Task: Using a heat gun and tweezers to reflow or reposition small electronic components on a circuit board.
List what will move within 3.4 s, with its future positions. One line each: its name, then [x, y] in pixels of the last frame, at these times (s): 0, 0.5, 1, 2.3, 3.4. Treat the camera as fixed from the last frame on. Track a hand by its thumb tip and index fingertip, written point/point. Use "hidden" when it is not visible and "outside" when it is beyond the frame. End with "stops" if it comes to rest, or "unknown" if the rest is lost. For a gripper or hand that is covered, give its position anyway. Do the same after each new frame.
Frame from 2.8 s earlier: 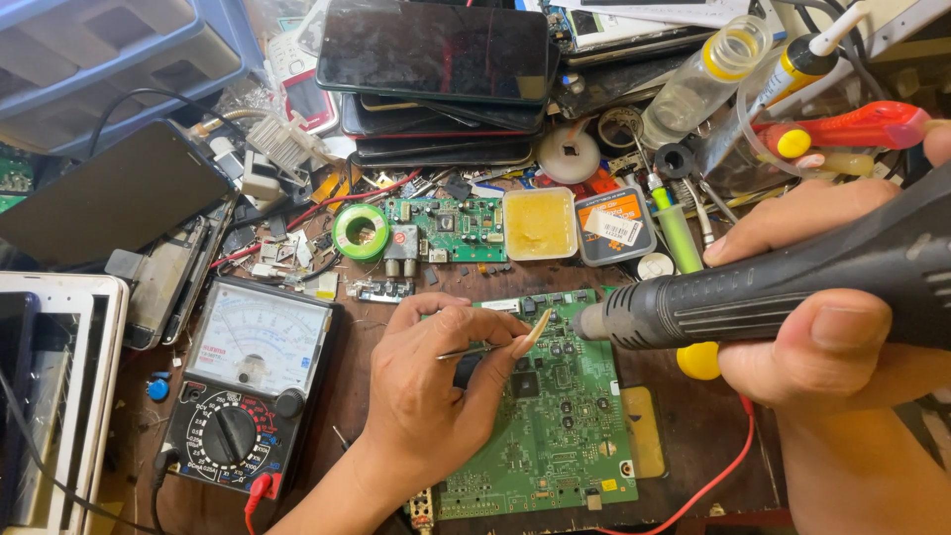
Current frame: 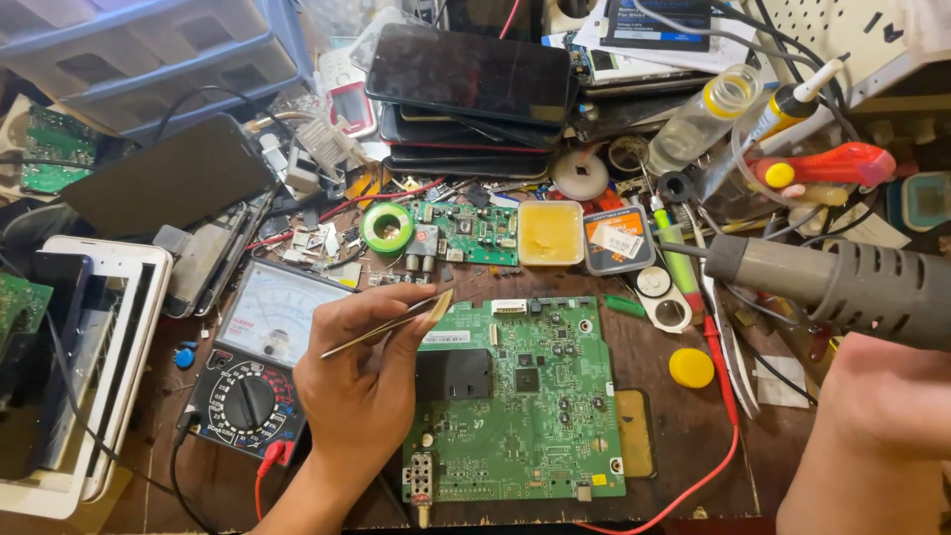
black and grey heat gun: hidden hidden [934, 303] hidden [853, 311]
metal tweezers: [389, 327] [389, 329] [465, 248] [477, 242] [485, 249]
left hand: [422, 319]/[396, 311] [426, 318]/[399, 313] [480, 245]/[459, 238] [495, 238]/[476, 240] [501, 245]/[489, 245]

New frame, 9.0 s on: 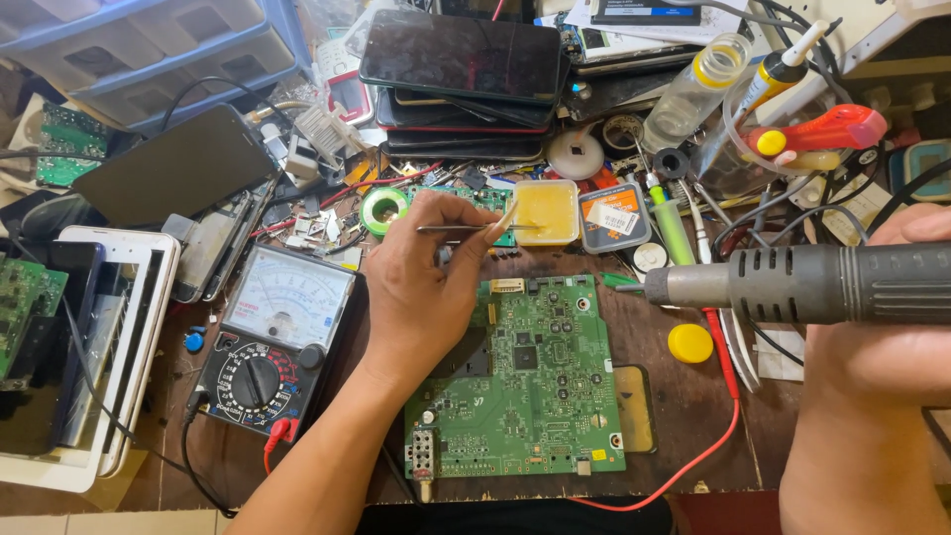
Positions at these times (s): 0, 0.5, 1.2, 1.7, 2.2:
black and grey heat gun: [840, 284] [841, 282] [843, 280] [829, 292] [816, 303]
metal tweezers: [474, 229] [472, 227] [444, 358] [482, 386] [501, 378]
left hand: [490, 224]/[479, 228] [490, 224]/[476, 230] [484, 354]/[459, 354] [510, 380]/[501, 377] [526, 374]/[522, 380]

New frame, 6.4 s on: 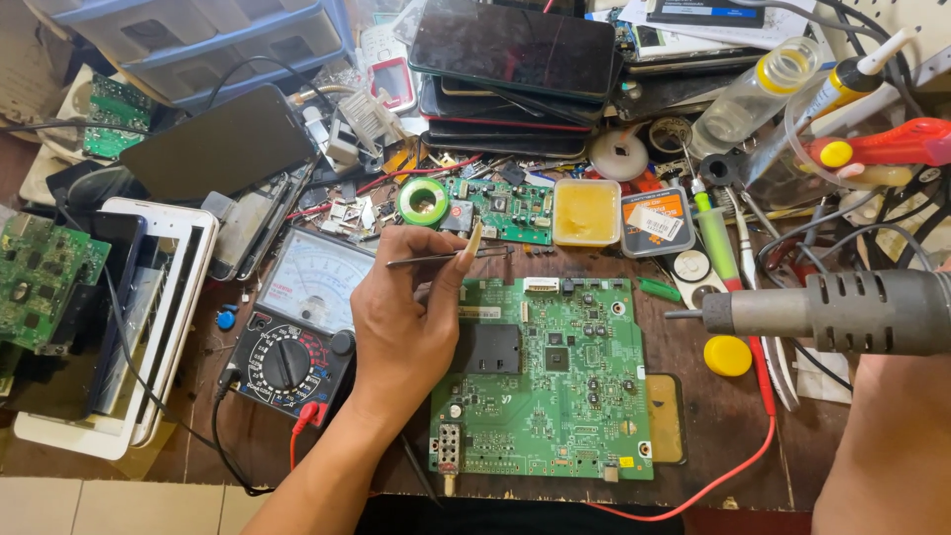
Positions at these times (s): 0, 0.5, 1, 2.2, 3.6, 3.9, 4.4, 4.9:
black and grey heat gun: hidden hidden hidden [815, 381] [795, 381] [796, 382] [798, 387] [817, 385]
metal tweezers: [444, 257] [430, 265] [521, 400] [547, 392] stops
left hand: [462, 257]/[447, 254] [455, 261]/[435, 257] [552, 395]/[544, 389] [567, 393]/[573, 375] [572, 394]/[570, 380] stops

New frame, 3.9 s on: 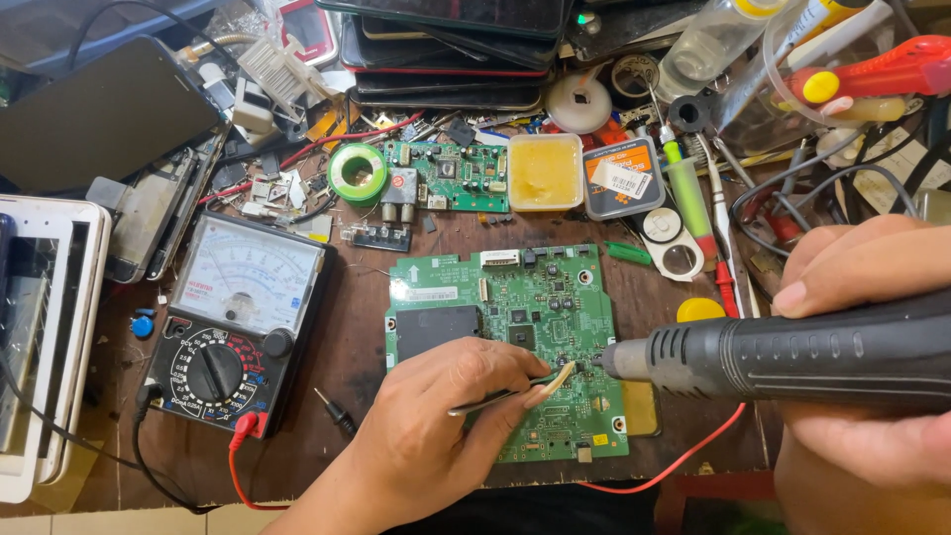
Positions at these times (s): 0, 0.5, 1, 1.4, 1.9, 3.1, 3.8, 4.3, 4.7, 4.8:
black and grey heat gun: [776, 357] [777, 360] [796, 353] [794, 352] [790, 353] [767, 362] [768, 360] [767, 359] [761, 362] [760, 366]
metal tweezers: [505, 395] [494, 392] [501, 391] [499, 395] [506, 396] [508, 397] [505, 395] [486, 380] stops
left hand: [538, 393]/[529, 380] [533, 392]/[524, 377] [533, 389]/[524, 380] [533, 392]/[526, 383] [537, 394]/[534, 380] [538, 395]/[536, 378] [540, 394]/[532, 378] [517, 379]/[507, 367] stops
right hand: [845, 355]/[811, 313] [814, 374]/[809, 305] [816, 286]/[860, 287] [797, 312]/[857, 285] [791, 365]/[839, 289] [941, 412]/[791, 323] [948, 413]/[799, 317] outside/[788, 322] outside/[792, 321] outside/[785, 324]

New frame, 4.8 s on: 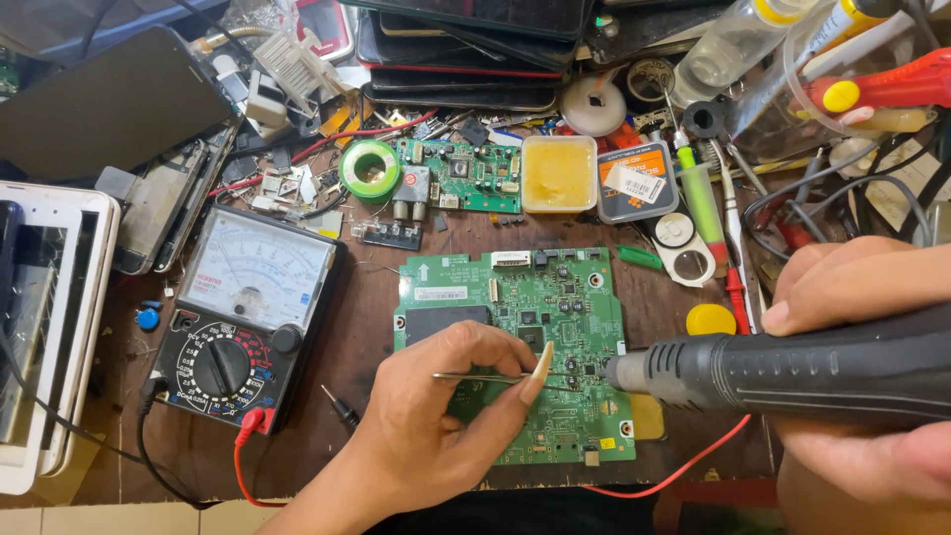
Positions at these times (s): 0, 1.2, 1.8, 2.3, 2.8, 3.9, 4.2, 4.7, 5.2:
black and grey heat gun: [776, 373] [886, 350] [844, 335] [817, 365] [798, 375] [774, 372] [769, 368] [787, 364] [782, 367]
metal tweezers: [499, 379] [472, 387] [482, 341] [484, 360] [499, 376] [494, 385] stops
left hand: [533, 382]/[515, 370] [497, 387]/[468, 370] [512, 339]/[489, 328] [522, 366]/[509, 348] [531, 376]/[520, 367] [533, 377]/[510, 379] stops
right hand: outside/[800, 332] [860, 404]/[756, 348] [872, 336]/[790, 288] [883, 435]/[829, 251] [852, 435]/[776, 304] [872, 414]/[796, 379] [839, 388]/[811, 387] [907, 418]/[755, 328] [872, 415]/[836, 247]

